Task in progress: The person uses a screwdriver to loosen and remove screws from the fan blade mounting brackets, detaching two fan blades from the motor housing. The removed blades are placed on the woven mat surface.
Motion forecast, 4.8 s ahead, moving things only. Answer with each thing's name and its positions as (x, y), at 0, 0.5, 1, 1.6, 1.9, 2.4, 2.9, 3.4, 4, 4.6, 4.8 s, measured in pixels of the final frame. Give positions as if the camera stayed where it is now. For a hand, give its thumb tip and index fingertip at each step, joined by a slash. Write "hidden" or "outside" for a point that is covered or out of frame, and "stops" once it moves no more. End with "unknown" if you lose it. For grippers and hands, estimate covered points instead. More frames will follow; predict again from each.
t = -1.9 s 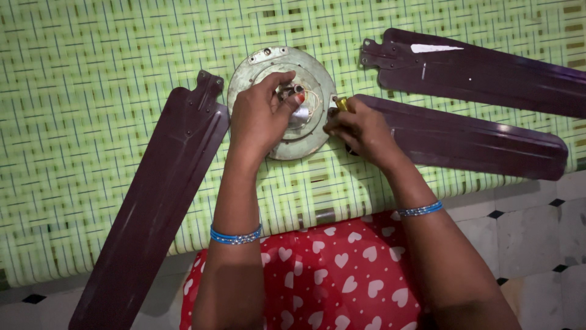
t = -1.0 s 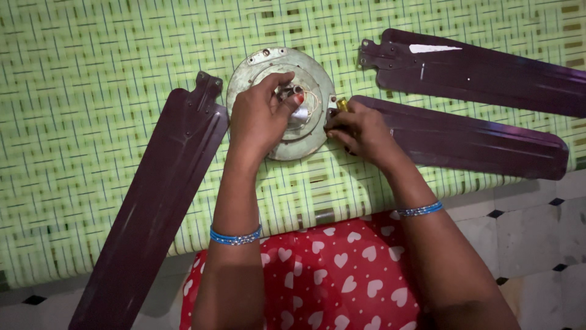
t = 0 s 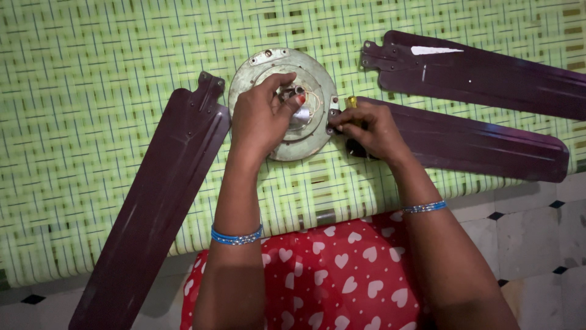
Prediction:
right hand: (339, 127)/(333, 122) (337, 130)/(329, 123) (335, 133)/(327, 125) (333, 133)/(326, 123) (334, 134)/(326, 126) (334, 135)/(332, 125) (334, 133)/(328, 124) (334, 134)/(328, 126) (331, 136)/(326, 124) stops

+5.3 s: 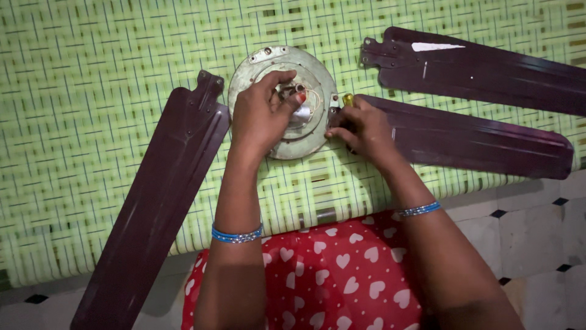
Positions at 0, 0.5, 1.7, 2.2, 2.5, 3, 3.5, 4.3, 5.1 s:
yellow-handled screwdriver: (349, 101) (348, 101) (358, 93) (379, 105) (374, 103) (368, 104) (366, 106) (358, 110) (359, 108)
right hand: (330, 135)/(336, 125) (326, 136)/(337, 124) (336, 120)/(336, 107) (384, 86)/(382, 76) (374, 95)/(384, 91) (364, 103)/(376, 94) (360, 103)/(372, 94) (366, 105)/(365, 91) (369, 108)/(364, 91)

